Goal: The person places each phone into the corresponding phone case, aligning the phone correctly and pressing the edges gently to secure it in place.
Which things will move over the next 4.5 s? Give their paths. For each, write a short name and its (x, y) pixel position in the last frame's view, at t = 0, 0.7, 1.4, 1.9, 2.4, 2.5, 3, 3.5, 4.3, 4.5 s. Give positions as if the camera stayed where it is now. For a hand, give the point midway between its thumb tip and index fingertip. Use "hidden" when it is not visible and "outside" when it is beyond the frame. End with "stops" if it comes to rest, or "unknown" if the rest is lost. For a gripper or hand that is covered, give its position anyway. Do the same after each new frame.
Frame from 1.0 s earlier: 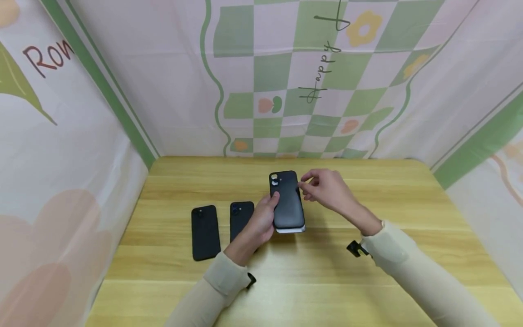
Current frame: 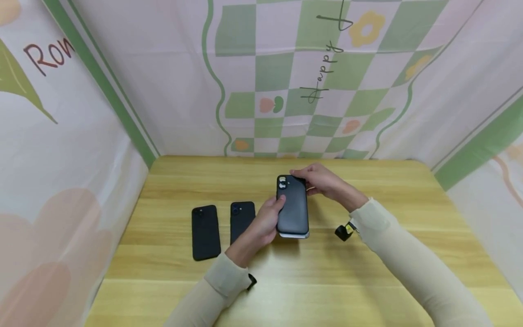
black phone case: (293, 204) (293, 209) (291, 208) (291, 207) (292, 209) (293, 209) (294, 209) (289, 203) (285, 200) (281, 197)
light blue phone: (293, 208) (293, 210) (291, 208) (291, 207) (292, 209) (293, 209) (294, 209) (289, 203) (285, 200) (281, 197)
left hand: (299, 193) (301, 196) (300, 196) (300, 196) (301, 197) (302, 197) (303, 203) (298, 196) (292, 193) (289, 191)
right hand: (301, 179) (302, 183) (300, 183) (305, 184) (306, 185) (307, 186) (308, 185) (306, 191) (303, 204) (302, 207)

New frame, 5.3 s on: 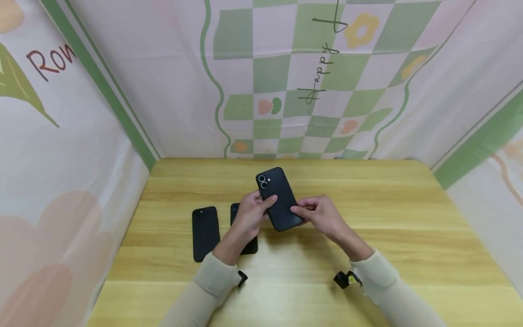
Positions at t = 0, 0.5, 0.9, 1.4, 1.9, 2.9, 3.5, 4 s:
black phone case: (280, 199) (284, 211) (283, 205) (279, 199) (280, 197) (278, 194) (282, 196) (282, 198)
light blue phone: (280, 199) (284, 211) (283, 205) (279, 199) (280, 197) (278, 194) (282, 196) (282, 198)
left hand: (288, 192) (288, 198) (283, 193) (277, 185) (277, 184) (275, 184) (279, 189) (279, 189)
right hand: (302, 210) (311, 220) (313, 209) (312, 201) (314, 198) (305, 205) (311, 206) (313, 208)

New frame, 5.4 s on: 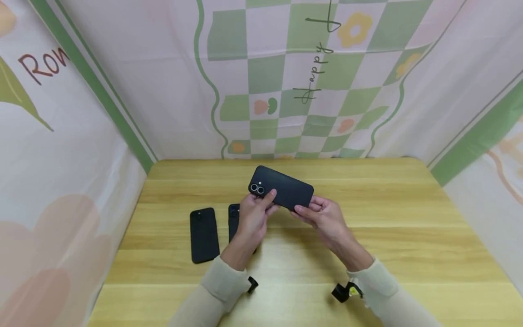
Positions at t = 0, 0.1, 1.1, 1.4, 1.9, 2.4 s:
black phone case: (281, 189) (281, 189) (288, 220) (290, 225) stops
light blue phone: (281, 189) (281, 189) (288, 220) (290, 225) stops
left hand: (284, 189) (284, 189) (294, 212) (297, 219) (298, 220) (292, 222)
right hand: (307, 204) (307, 204) (307, 215) (307, 224) stops

